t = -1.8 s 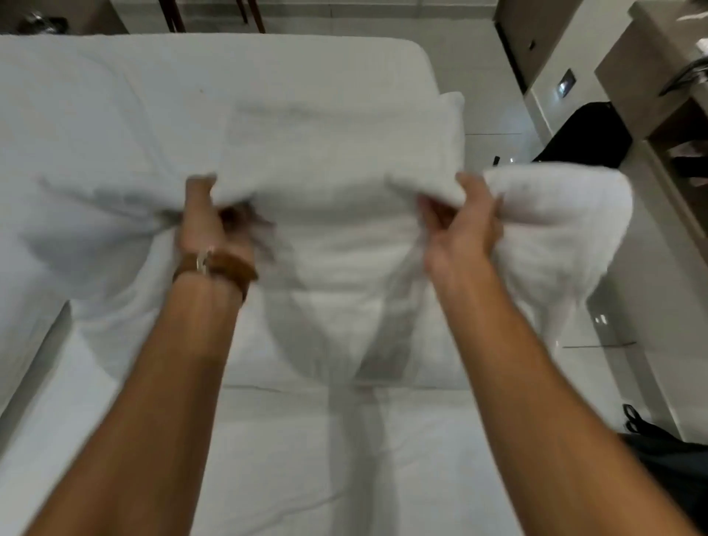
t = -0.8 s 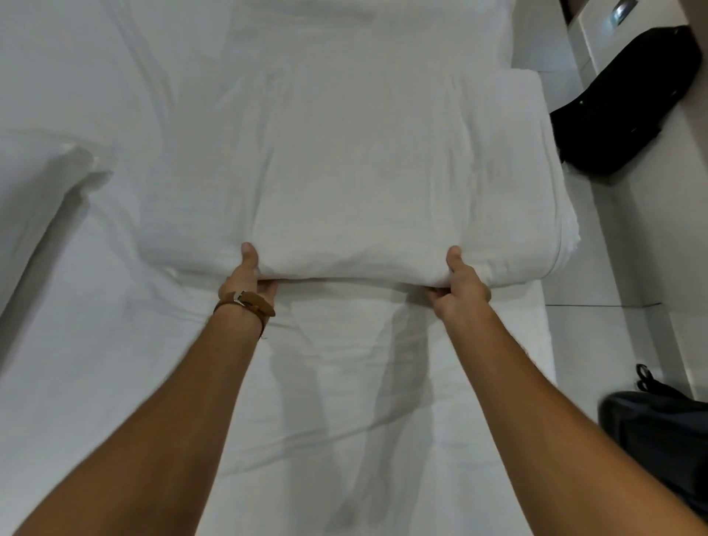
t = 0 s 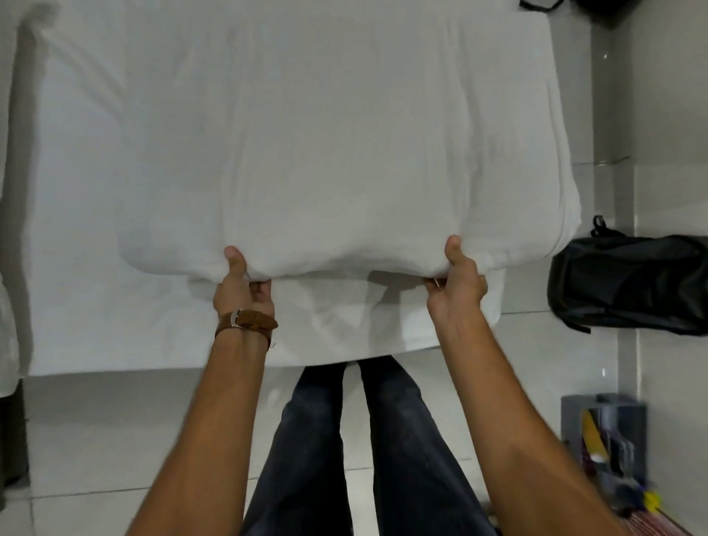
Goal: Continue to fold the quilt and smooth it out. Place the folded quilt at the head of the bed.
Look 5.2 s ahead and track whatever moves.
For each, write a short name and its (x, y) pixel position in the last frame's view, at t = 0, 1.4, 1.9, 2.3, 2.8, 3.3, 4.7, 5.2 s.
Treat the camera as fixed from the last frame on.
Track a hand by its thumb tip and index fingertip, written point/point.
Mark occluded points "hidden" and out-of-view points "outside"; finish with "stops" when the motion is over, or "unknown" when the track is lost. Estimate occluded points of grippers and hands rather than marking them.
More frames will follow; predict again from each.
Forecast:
white folded quilt: (348, 138) (361, 31) (353, 26) (357, 23) (359, 16) outside (361, 87) (394, 216)
left hand: (234, 247)/(244, 253) outside outside outside outside outside outside (377, 127)/(369, 126)
right hand: (442, 239)/(454, 248) outside outside outside (368, 18)/outside outside unknown

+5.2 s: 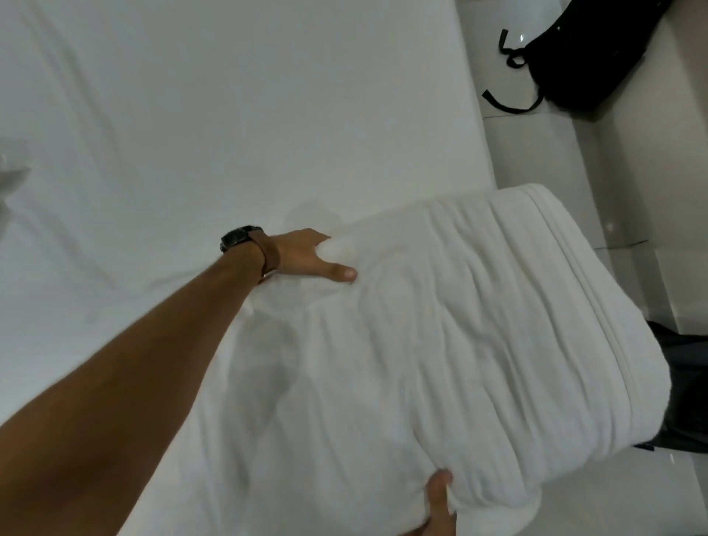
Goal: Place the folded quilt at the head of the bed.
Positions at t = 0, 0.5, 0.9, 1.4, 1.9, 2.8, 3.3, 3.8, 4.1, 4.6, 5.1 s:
white folded quilt: (382, 381) (374, 409) (299, 466) outside outside hidden outside outside outside outside outside
left hand: (353, 278)/(346, 269) (364, 328)/(350, 304) (158, 419)/(181, 371) unknown

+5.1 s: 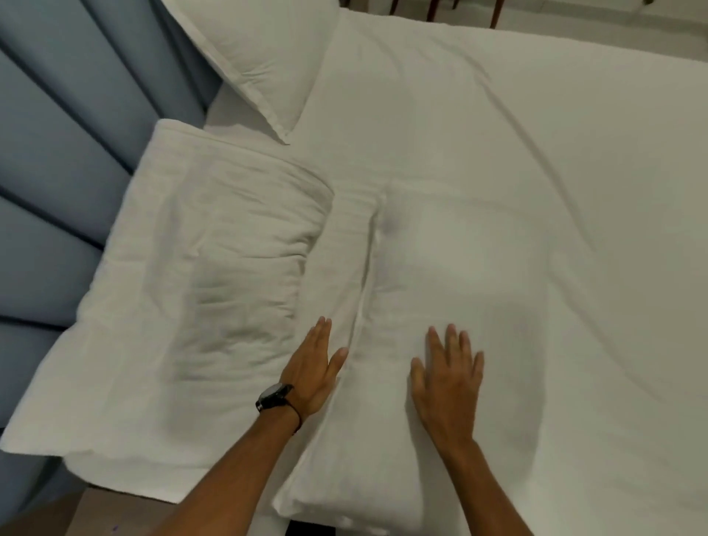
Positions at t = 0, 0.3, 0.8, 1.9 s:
white pillow: (437, 359) (439, 362) (431, 363) (178, 290)
left hand: (343, 348)/(325, 320) (391, 339)/(360, 325) (394, 325)/(386, 322) (166, 302)/(137, 265)
right hand: (419, 364)/(434, 336) (492, 364)/(524, 350) (503, 369)/(510, 358) (209, 357)/(230, 310)

